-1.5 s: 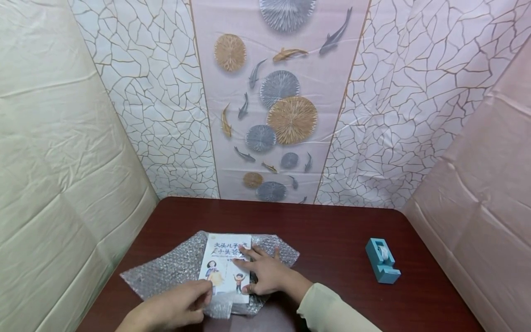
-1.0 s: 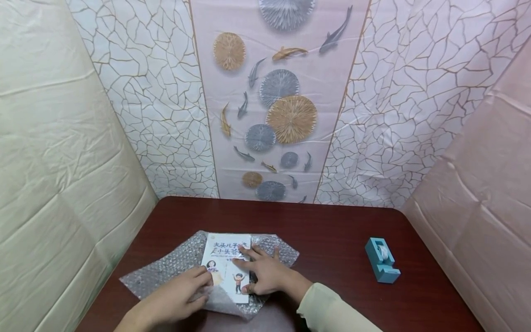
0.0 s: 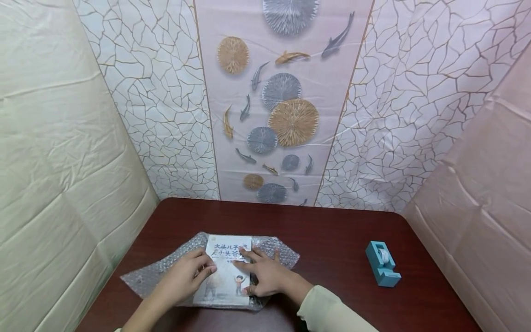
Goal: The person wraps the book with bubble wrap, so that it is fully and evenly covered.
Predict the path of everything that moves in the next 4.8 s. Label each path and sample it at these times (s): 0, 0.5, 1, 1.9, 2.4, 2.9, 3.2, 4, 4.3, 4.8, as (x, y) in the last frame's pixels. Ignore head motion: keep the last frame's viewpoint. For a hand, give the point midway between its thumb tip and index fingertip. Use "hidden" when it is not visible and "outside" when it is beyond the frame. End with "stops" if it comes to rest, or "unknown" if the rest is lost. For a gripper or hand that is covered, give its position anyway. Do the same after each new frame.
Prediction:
left hand: (222, 269) (224, 262) (224, 264) (229, 266) (234, 268) (234, 268) (233, 268) (228, 258) (229, 260) (219, 267)

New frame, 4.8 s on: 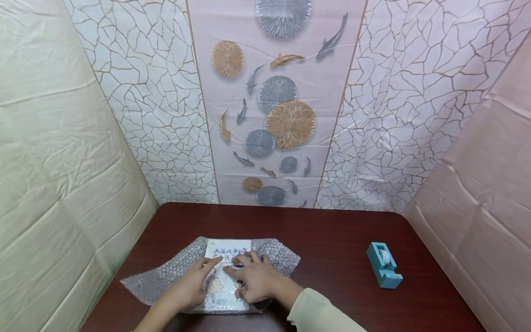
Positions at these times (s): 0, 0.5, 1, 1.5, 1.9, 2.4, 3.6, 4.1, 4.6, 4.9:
clear bubble wrap sheet: (212, 279) (210, 279) (209, 279) (209, 279) (211, 279) (217, 277) (232, 276) (236, 276) stops
left hand: (218, 271) (203, 276) (193, 276) (165, 266) (159, 257) (180, 246) (224, 251) (234, 259) (241, 268) (243, 271)

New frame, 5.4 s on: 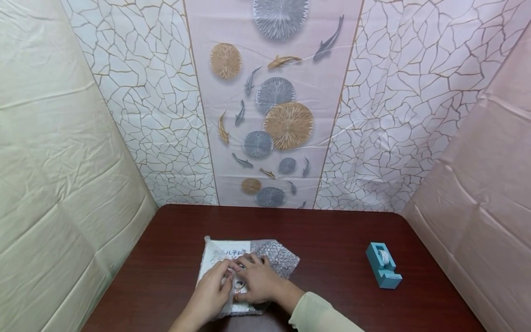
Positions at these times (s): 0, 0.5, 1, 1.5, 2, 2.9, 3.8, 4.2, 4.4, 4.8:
left hand: (241, 272) (242, 274) (248, 274) (253, 279) (254, 274) (233, 279) (248, 269) (254, 268) stops
right hand: (235, 281) (234, 277) (238, 279) (239, 284) (243, 284) (239, 287) stops

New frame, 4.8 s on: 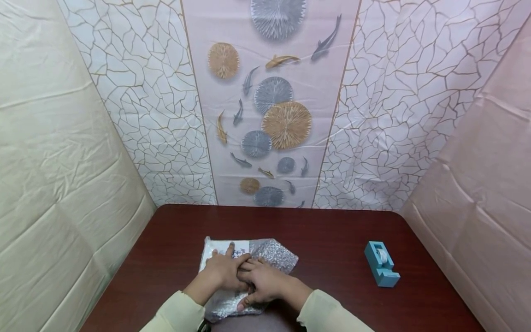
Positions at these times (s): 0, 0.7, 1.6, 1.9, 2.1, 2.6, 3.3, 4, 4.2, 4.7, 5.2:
left hand: (256, 268) (256, 269) (256, 270) (256, 270) (256, 269) (254, 270) (253, 271) (251, 268) (249, 265) (253, 260) (244, 254)
right hand: (241, 289) (275, 251) (291, 245) (283, 240) (277, 240) (268, 241) (264, 244) (264, 246) (264, 246) (260, 244) (250, 251)

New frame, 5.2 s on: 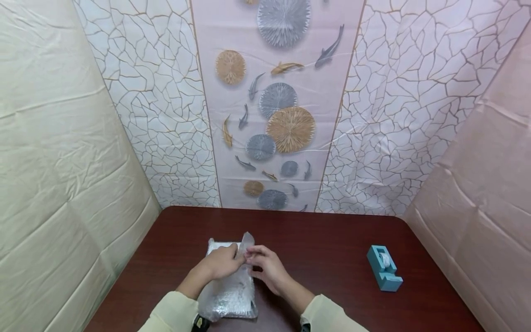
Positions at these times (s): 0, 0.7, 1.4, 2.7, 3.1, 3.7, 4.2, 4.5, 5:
left hand: (248, 255) (238, 252) (233, 255) (224, 257) stops
right hand: (253, 252) (245, 262) (244, 261) (243, 264) (241, 266) stops

